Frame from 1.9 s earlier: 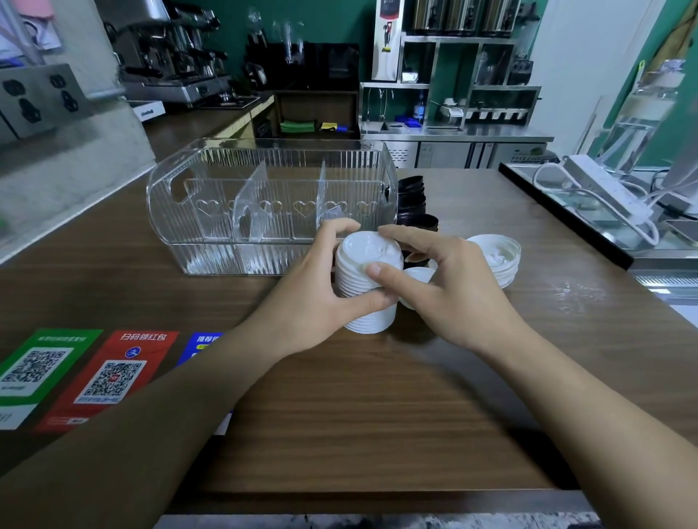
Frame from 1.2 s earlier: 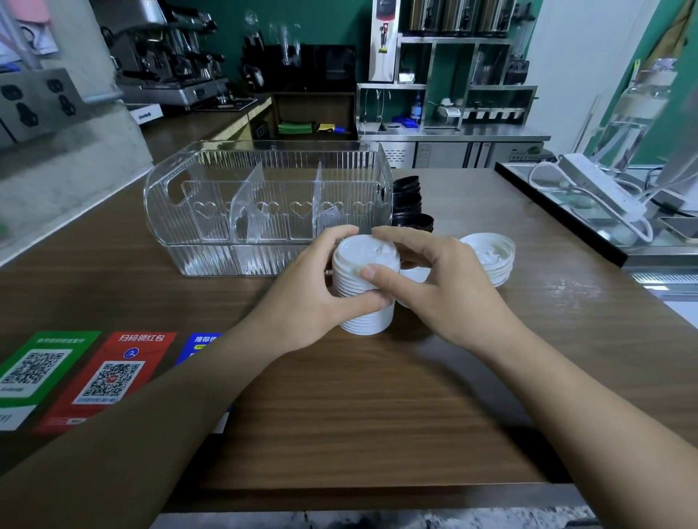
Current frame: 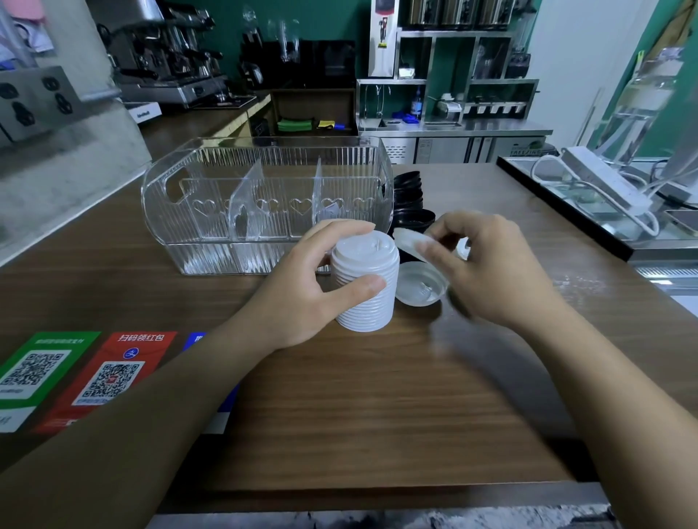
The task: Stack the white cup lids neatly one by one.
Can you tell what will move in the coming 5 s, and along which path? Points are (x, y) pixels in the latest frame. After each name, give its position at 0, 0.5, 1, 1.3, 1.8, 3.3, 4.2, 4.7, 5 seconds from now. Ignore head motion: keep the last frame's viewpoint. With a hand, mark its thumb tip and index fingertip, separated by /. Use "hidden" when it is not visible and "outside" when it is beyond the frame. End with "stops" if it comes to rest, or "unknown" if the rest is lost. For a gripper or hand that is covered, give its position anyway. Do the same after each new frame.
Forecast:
white cup lid: (420, 245) (420, 212) (382, 237) (373, 242) (383, 229) (365, 245) (365, 247) (365, 244) hidden
white cup lid: (420, 285) (420, 285) (420, 285) (420, 285) (420, 285) (417, 283) (417, 240) (424, 219) (397, 251)
left hand: (376, 278)/(369, 230) (387, 287)/(365, 200) (390, 283)/(363, 205) (391, 288)/(350, 222) (390, 284)/(360, 223) (369, 273)/(361, 225) (370, 268)/(368, 230) (389, 287)/(363, 193) (399, 299)/(381, 208)
right hand: (424, 243)/(432, 256) (459, 192)/(449, 225) (420, 216)/(406, 219) (384, 268)/(390, 211) (399, 242)/(397, 216) (406, 299)/(411, 298) (432, 226)/(440, 244) (460, 192)/(442, 217) (426, 212)/(408, 235)

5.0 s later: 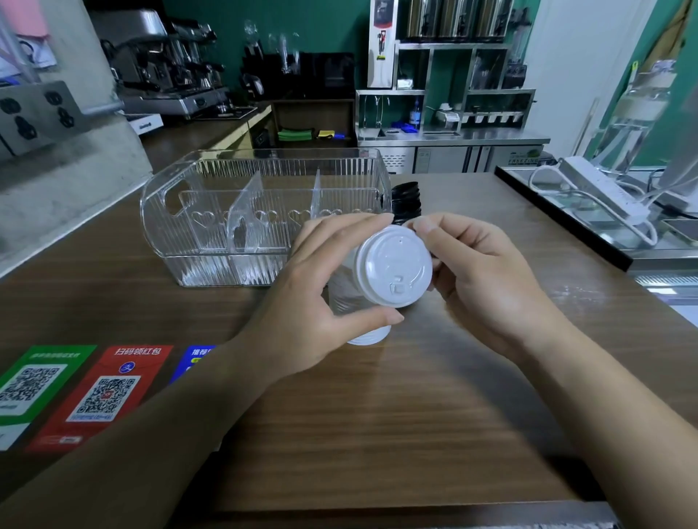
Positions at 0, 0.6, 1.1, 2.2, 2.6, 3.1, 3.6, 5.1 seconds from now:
tall stack of white cup lids: (356, 304) (356, 304) (366, 303) (375, 302) (407, 303) (399, 300) (371, 290) (365, 289)
short pile of white cup lids: (497, 265) (497, 265) (497, 265) (497, 265) (497, 265) (472, 278) (432, 281) (417, 282)
white cup lid: (394, 265) (368, 256) (372, 253) (375, 259) (403, 259) (397, 256) (369, 251) (361, 253)
white cup lid: hidden hidden hidden hidden hidden hidden (424, 272) (382, 216)
left hand: (397, 312)/(378, 222) (377, 292)/(336, 232) (394, 298)/(357, 241) (387, 302)/(372, 245) (420, 303)/(397, 244) (407, 299)/(390, 243) (380, 293)/(365, 239) (380, 284)/(328, 184)
right hand: (423, 225)/(405, 247) (354, 296)/(395, 216) (373, 271)/(381, 234) (373, 281)/(380, 239) (441, 245)/(435, 223) (454, 266)/(454, 252) (401, 295)/(415, 262) (414, 173)/(402, 214)

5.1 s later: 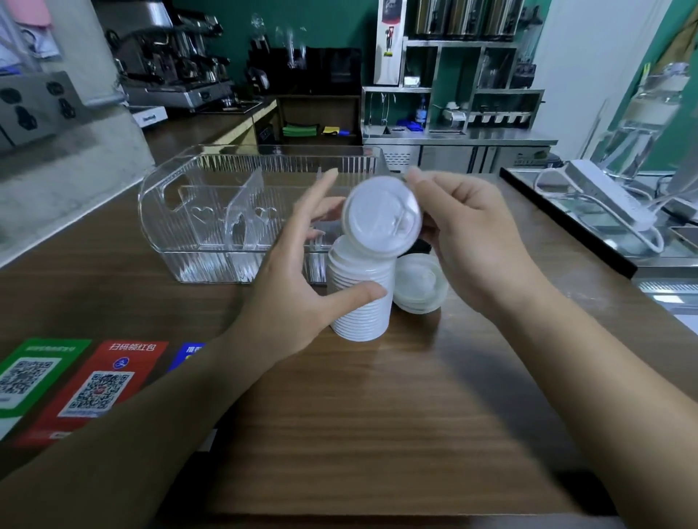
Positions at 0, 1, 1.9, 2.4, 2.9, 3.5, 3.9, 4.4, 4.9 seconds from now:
tall stack of white cup lids: (361, 292) (362, 293) (359, 286) (358, 285) (358, 285) (359, 283) (347, 286) (357, 291) (365, 287)
white cup lid: (382, 217) (364, 247) (359, 244) (358, 243) (359, 243) (359, 243) hidden hidden hidden
white cup lid: (420, 278) (420, 278) (420, 278) (412, 278) (412, 281) (433, 241) (404, 278) (378, 238) (368, 243)
left hand: (378, 287)/(327, 183) (382, 296)/(348, 219) (371, 290)/(353, 236) (371, 287)/(353, 232) (370, 287)/(353, 233) (370, 288)/(343, 221) (398, 316)/(375, 224) (375, 272)/(347, 212) (379, 284)/(354, 221)
right hand: (415, 174)/(402, 215) (371, 262)/(367, 237) (405, 243)/(399, 232) (408, 305)/(412, 295) (404, 297)/(422, 291) (443, 200)/(437, 233) (398, 228)/(389, 232) (384, 260)/(389, 204) (374, 260)/(378, 229)

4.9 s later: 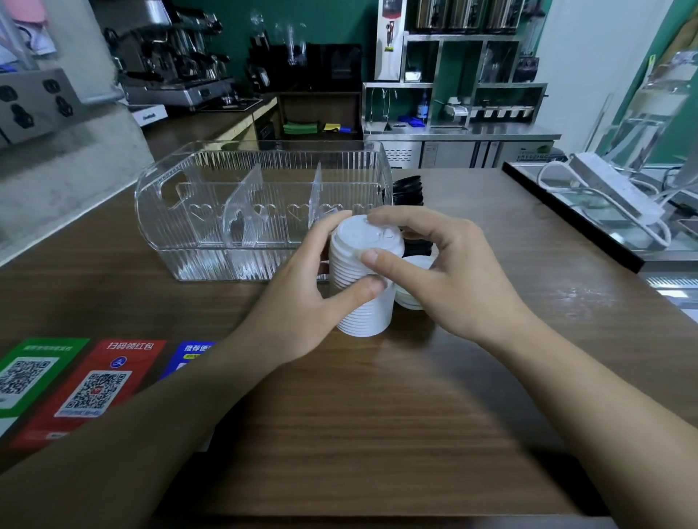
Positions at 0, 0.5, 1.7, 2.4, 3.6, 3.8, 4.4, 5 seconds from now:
white cup lid: (417, 268) (417, 268) (416, 278) (417, 278) (401, 260) (371, 230) (383, 218) (370, 238)
left hand: (379, 280)/(353, 216) (380, 286)/(350, 218) (357, 265)/(350, 222) (358, 262)/(352, 227) (399, 304)/(370, 222) (384, 273)/(340, 215) (387, 282)/(341, 206) (382, 287)/(352, 208)
right hand: (374, 255)/(378, 224) (372, 254)/(375, 229) (417, 293)/(425, 295) (413, 279)/(425, 284) (413, 213)/(400, 217) (376, 262)/(390, 202) (390, 232)/(392, 207) (382, 252)/(374, 224)

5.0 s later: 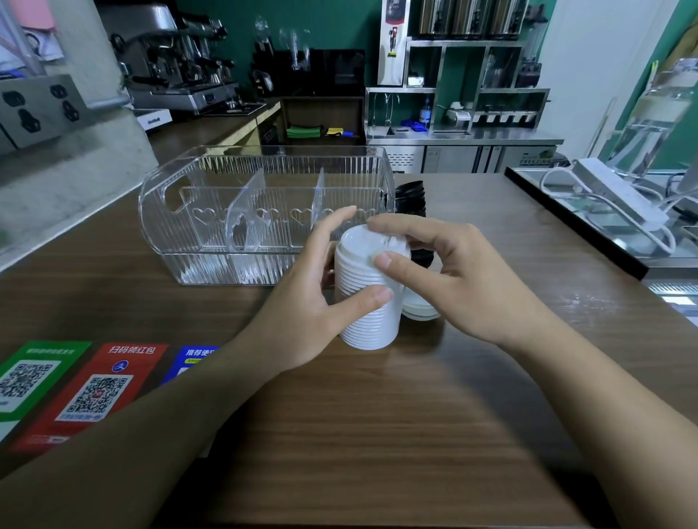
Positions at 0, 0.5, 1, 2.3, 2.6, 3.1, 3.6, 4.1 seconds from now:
tall stack of white cup lids: (370, 293) (368, 290) (356, 284) (356, 283) (355, 282) (344, 284) (353, 288) (356, 283)
white cup lid: (372, 245) (369, 245) (357, 239) (356, 239) (356, 238) hidden hidden hidden
white cup lid: (420, 296) (420, 296) (419, 292) (416, 283) (440, 256) (403, 266) (382, 239) (384, 226)
left hand: (384, 293)/(354, 214) (381, 293)/(364, 229) (371, 283)/(350, 221) (369, 282)/(347, 220) (371, 284)/(344, 211) (397, 308)/(372, 225) (383, 275)/(346, 213) (383, 285)/(345, 209)
right hand: (384, 258)/(376, 230) (414, 240)/(404, 232) (415, 327)/(412, 294) (425, 280)/(429, 286) (446, 221)/(436, 220) (419, 222)/(407, 225) (389, 281)/(392, 208) (398, 243)/(394, 215)

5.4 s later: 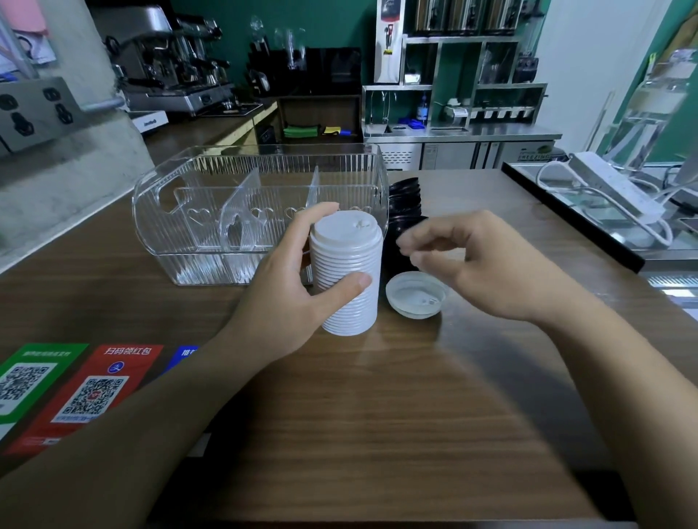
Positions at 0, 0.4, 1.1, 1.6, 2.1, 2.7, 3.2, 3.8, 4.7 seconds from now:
tall stack of white cup lids: (347, 276) (346, 275) (346, 275) (344, 273) (331, 277) (342, 279) (355, 280) (361, 286) (365, 288)
white cup lid: (416, 291) (414, 294) (406, 286) (423, 244) (378, 256) (362, 230) (362, 224) (364, 233) (369, 238)
left hand: (362, 278)/(336, 212) (360, 278)/(335, 213) (361, 278)/(334, 212) (366, 282)/(332, 199) (389, 305)/(360, 211) (367, 273)/(337, 202) (378, 290)/(345, 206) (378, 299)/(332, 194) (384, 298)/(344, 206)
right hand: (418, 256)/(405, 249) (416, 325)/(416, 299) (418, 292)/(426, 292) (450, 210)/(428, 217) (414, 216)/(390, 217) (383, 252)/(384, 205) (375, 245)/(376, 219) (374, 246)/(370, 223) (374, 253)/(371, 225)

